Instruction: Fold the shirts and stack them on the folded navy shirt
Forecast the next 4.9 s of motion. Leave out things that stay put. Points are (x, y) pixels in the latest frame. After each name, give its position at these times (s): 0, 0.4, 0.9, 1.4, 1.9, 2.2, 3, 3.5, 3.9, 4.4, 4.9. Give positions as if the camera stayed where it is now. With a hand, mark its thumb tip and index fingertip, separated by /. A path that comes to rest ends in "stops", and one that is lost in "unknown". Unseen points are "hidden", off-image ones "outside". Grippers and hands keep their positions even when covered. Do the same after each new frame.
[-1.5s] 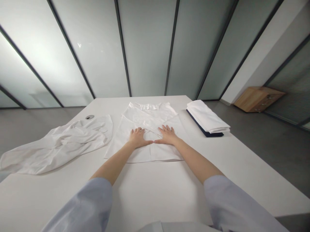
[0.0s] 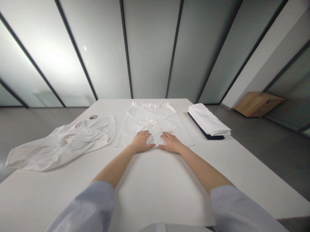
white shirt: (153, 122) (153, 121) (153, 121) (153, 120) (155, 128) (152, 129) (159, 141) (157, 131) stops
left hand: (154, 145)/(151, 136) (153, 145)/(152, 144) (142, 136)/(146, 134) (133, 136)/(138, 132) (133, 132)/(137, 131) (128, 121)/(129, 121) (130, 127)/(131, 128) (132, 117)/(133, 116) (142, 116)/(138, 112) (141, 127)/(136, 123) (152, 134)/(144, 132)
right hand: (158, 147)/(160, 137) (158, 148)/(158, 140) (169, 142)/(162, 136) (176, 137)/(169, 132) (186, 138)/(181, 139) (174, 119)/(170, 117) (187, 126)/(184, 127) (180, 116)/(179, 117) (168, 117)/(169, 114) (162, 128)/(166, 124) (161, 127)/(165, 122)

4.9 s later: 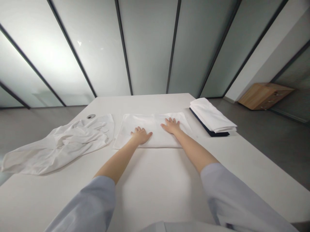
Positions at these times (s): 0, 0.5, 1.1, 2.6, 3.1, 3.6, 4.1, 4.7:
white shirt: (155, 130) (155, 130) (155, 130) (155, 140) (155, 140) (155, 142) (156, 142) (154, 143)
left hand: (151, 132)/(143, 131) (151, 132)/(143, 127) (136, 133)/(134, 127) (150, 133)/(149, 133) (141, 130)/(136, 128) (139, 127)/(133, 123) (142, 128)/(137, 121) (141, 130)/(140, 125)
right hand: (162, 124)/(165, 119) (153, 132)/(154, 127) (176, 135)/(179, 129) (169, 128)/(167, 127) (171, 127)/(172, 127) (171, 127)/(172, 124) (173, 128)/(172, 121) (171, 130)/(168, 125)

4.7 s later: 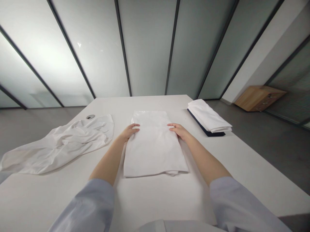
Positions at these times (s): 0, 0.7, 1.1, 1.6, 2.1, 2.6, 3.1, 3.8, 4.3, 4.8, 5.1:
white shirt: (153, 142) (154, 138) (157, 130) (153, 111) (151, 122) (153, 123) (152, 123) (152, 123) (153, 124) stops
left hand: (140, 130)/(140, 125) (134, 125)/(136, 123) (133, 112)/(136, 109) (132, 121)/(135, 119) (130, 131)/(129, 127) (131, 129)/(132, 128) (129, 128)/(130, 131) (132, 129)/(131, 122) (138, 133)/(141, 129) (140, 137)/(138, 124) (138, 135)/(140, 131)
right hand: (170, 131)/(166, 126) (173, 124)/(171, 121) (173, 107)/(173, 102) (174, 122)/(169, 117) (171, 134)/(166, 128) (171, 134)/(166, 129) (172, 134)/(167, 129) (172, 134)/(166, 129) (172, 135)/(167, 128) (174, 129)/(172, 128) (173, 134)/(169, 129)

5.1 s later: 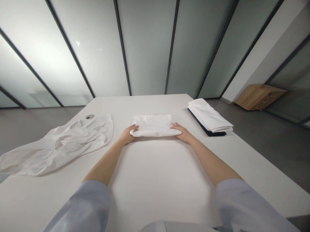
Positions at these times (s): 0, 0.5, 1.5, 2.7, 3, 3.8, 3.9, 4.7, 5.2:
white shirt: (154, 126) (153, 127) (152, 129) (162, 128) (176, 128) (209, 112) (209, 111) (214, 111) (214, 111)
left hand: (138, 135)/(140, 131) (135, 126)/(134, 129) (141, 135)/(140, 125) (131, 130)/(130, 125) (131, 130)/(131, 126) stops
right hand: (173, 134)/(170, 129) (173, 127)/(172, 125) (165, 131)/(166, 129) (169, 130)/(169, 129) (181, 125)/(184, 127) (214, 110)/(220, 112) (214, 112)/(220, 114) (172, 127)/(171, 124) (169, 131)/(167, 128)

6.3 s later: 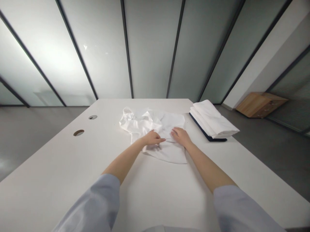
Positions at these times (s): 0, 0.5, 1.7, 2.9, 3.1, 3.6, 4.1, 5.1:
white shirt: (155, 130) (151, 127) (154, 145) (150, 151) (150, 151) (151, 154) (151, 169) (151, 161)
left hand: (165, 140)/(159, 145) (152, 133)/(146, 131) (142, 135)/(132, 125) (104, 118)/(97, 114) (129, 125)/(129, 123) (139, 131)/(133, 127) (140, 130)/(138, 123) (144, 120)/(141, 110)
right hand: (172, 132)/(171, 130) (159, 139)/(159, 143) (172, 138)/(174, 136) (202, 115)/(202, 112) (177, 120)/(175, 119) (167, 130)/(168, 129) (162, 130)/(162, 127) (159, 113)/(162, 108)

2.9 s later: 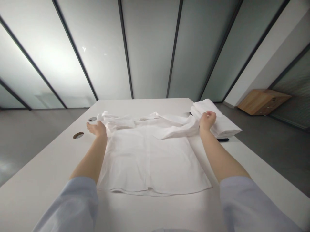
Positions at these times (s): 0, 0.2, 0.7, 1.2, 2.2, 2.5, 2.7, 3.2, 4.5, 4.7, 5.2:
white shirt: (150, 152) (150, 152) (151, 155) (151, 171) (151, 162) (151, 162) (151, 162) (151, 157) (152, 151) stops
left hand: (102, 120)/(96, 116) (128, 126)/(128, 124) (138, 132)/(133, 128) (139, 131)/(138, 124) (144, 120)/(140, 111) (147, 130)/(142, 126) (146, 130)/(141, 125) (143, 132)/(141, 128) (145, 132)/(141, 125) (154, 131)/(152, 122) (153, 142)/(154, 142)
right hand: (203, 114)/(202, 111) (177, 120)/(175, 119) (167, 130)/(168, 129) (162, 130)/(161, 128) (159, 114)/(161, 108) (156, 134)/(159, 129) (157, 137)/(161, 131) (173, 116)/(173, 113) (175, 129)/(173, 129) (170, 125)/(167, 127) (185, 121)/(183, 121)

